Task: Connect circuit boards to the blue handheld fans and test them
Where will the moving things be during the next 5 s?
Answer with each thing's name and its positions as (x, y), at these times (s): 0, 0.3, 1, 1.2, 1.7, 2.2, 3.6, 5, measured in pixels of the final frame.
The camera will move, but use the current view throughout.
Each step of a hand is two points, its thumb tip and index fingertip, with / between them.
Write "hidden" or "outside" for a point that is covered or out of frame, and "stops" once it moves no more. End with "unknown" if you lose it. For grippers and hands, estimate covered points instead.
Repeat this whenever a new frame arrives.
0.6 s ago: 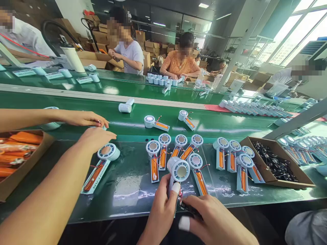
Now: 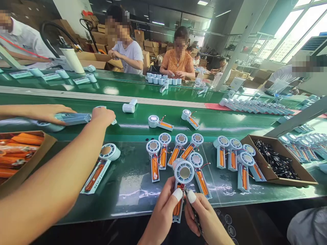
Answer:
blue handheld fan with orange battery: (181, 187) (182, 186) (180, 185) (181, 182) (180, 182) (183, 186) (184, 187) (176, 172)
black circuit board: (193, 211) (193, 210) (189, 200) (192, 196) (191, 198) (192, 204) (187, 205) (174, 182)
left hand: (179, 186)/(182, 175) (181, 185)/(183, 177) (179, 178)/(182, 173) (180, 177)/(183, 172) (177, 178)/(179, 172) (184, 179)/(185, 179) (181, 187)/(185, 190) unknown
right hand: (190, 191)/(190, 214) (188, 190)/(189, 210) (194, 211)/(187, 194) (195, 207)/(190, 188) (190, 204)/(187, 186) (196, 216)/(193, 197) (186, 214)/(185, 191) (285, 162)/(283, 164)

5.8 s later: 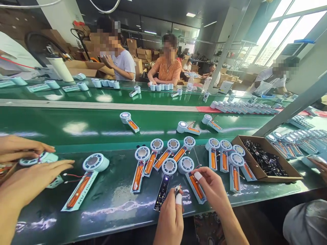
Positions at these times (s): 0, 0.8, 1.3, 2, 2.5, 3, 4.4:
blue handheld fan with orange battery: (191, 177) (192, 192) (192, 193) (192, 193) (193, 193) (193, 193) (191, 197)
left hand: (178, 199)/(178, 189) (184, 192)/(189, 194) (185, 189)/(188, 192) (184, 189)/(184, 191) (182, 195)/(187, 200) (177, 200)/(184, 200) (171, 202)/(181, 195)
right hand: (195, 172)/(192, 175) (191, 192)/(185, 192) (190, 192)/(185, 193) (192, 197)/(185, 195) (193, 193)/(186, 194) (191, 193)/(185, 197) (205, 188)/(201, 182)

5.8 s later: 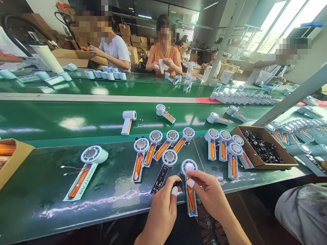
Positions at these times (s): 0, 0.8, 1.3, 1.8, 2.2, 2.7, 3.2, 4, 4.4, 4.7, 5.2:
left hand: (172, 192)/(181, 182) (174, 190)/(181, 182) (175, 189)/(182, 183) (178, 184)/(183, 179) (176, 189)/(185, 182) (178, 186)/(181, 180) (179, 189)/(183, 183) (168, 197)/(183, 179) (165, 198)/(184, 182) (168, 196)/(183, 178) (172, 193)/(181, 181)
right hand: (188, 180)/(184, 178) (190, 183)/(185, 188) (187, 179)/(183, 184) (189, 181)/(184, 182) (190, 182)/(186, 186) (188, 181)/(184, 183) (188, 182)/(181, 182) (193, 183)/(190, 184) (196, 179)/(194, 176) (199, 180)/(194, 180) (189, 182)/(183, 183)

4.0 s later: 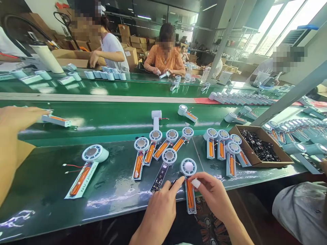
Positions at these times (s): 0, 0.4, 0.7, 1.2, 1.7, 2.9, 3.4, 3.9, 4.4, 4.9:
blue handheld fan with orange battery: (190, 183) (188, 183) (188, 183) (189, 183) (189, 183) (189, 182) (191, 187) (184, 183) (178, 178) (179, 179)
black circuit board: (173, 184) (173, 185) (173, 183) (177, 183) (178, 179) (190, 198) (199, 206) (202, 210) (204, 185) (199, 179)
left hand: (167, 194)/(182, 177) (164, 195)/(183, 180) (167, 193)/(182, 176) (171, 190)/(180, 179) (171, 191)/(181, 177) (184, 191)/(193, 188) (188, 188)/(190, 189) (185, 185)/(187, 177) (179, 180)/(179, 172) (183, 180)/(184, 176)
right hand: (192, 180)/(189, 181) (194, 176)/(192, 174) (197, 177)/(192, 178) (187, 179)/(182, 180) (187, 179)/(181, 182) (193, 186)/(191, 189) (198, 187)/(200, 188) (196, 199)/(199, 190) (199, 185)/(198, 178) (204, 179)/(196, 178)

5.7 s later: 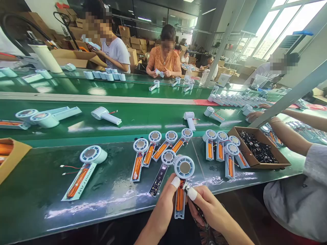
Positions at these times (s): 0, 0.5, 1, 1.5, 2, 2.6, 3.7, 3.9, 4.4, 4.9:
blue handheld fan with orange battery: (181, 184) (182, 180) (178, 180) (177, 180) (177, 183) (178, 177) (189, 176) (188, 175) (186, 169) (185, 169)
black circuit board: (195, 203) (195, 203) (192, 198) (193, 197) (188, 194) (189, 192) (191, 191) (191, 187) (189, 179) (188, 179)
left hand: (179, 176)/(187, 176) (185, 182)/(187, 174) (180, 178)/(184, 174) (180, 178)/(183, 173) (179, 175)/(183, 175) (178, 177)/(179, 168) (187, 174)/(187, 170) (189, 176)/(193, 177) (157, 189)/(161, 175) (160, 191)/(164, 177)
right hand: (187, 187)/(196, 215) (192, 182)/(191, 204) (188, 202)/(187, 185) (195, 203)/(190, 185) (197, 205)/(189, 187) (193, 196)/(186, 177) (189, 206)/(192, 176) (191, 200)/(192, 175) (192, 191)/(189, 170) (191, 192)/(188, 174)

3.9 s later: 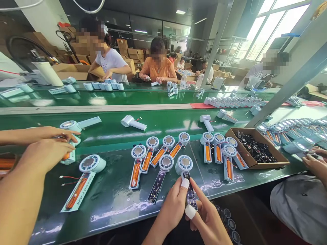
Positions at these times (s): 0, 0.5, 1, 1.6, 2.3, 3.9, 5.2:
blue handheld fan with orange battery: (161, 176) (163, 175) (162, 174) (162, 176) (163, 175) hidden (189, 117)
blue handheld fan with orange battery: (187, 180) (184, 174) (183, 174) (184, 174) (184, 174) hidden (197, 117)
black circuit board: (157, 186) (161, 184) (159, 185) (160, 188) (161, 187) hidden (192, 121)
black circuit board: (190, 192) (188, 184) (187, 184) (187, 186) (187, 185) hidden (199, 121)
pale blue handheld fan: (133, 123) (133, 123) (133, 123) (133, 123) (133, 123) (133, 123) (181, 130)
blue handheld fan with orange battery: hidden hidden (100, 130) (100, 130) (100, 130) (100, 130) (133, 119)
left hand: (188, 180)/(192, 181) (157, 196)/(160, 181) (160, 197)/(163, 183) (161, 193)/(164, 177) (160, 193)/(165, 177) unknown
right hand: (190, 205)/(191, 179) (191, 196)/(188, 174) (191, 197)/(187, 179) (189, 193)/(184, 176) (188, 193)/(183, 177) unknown

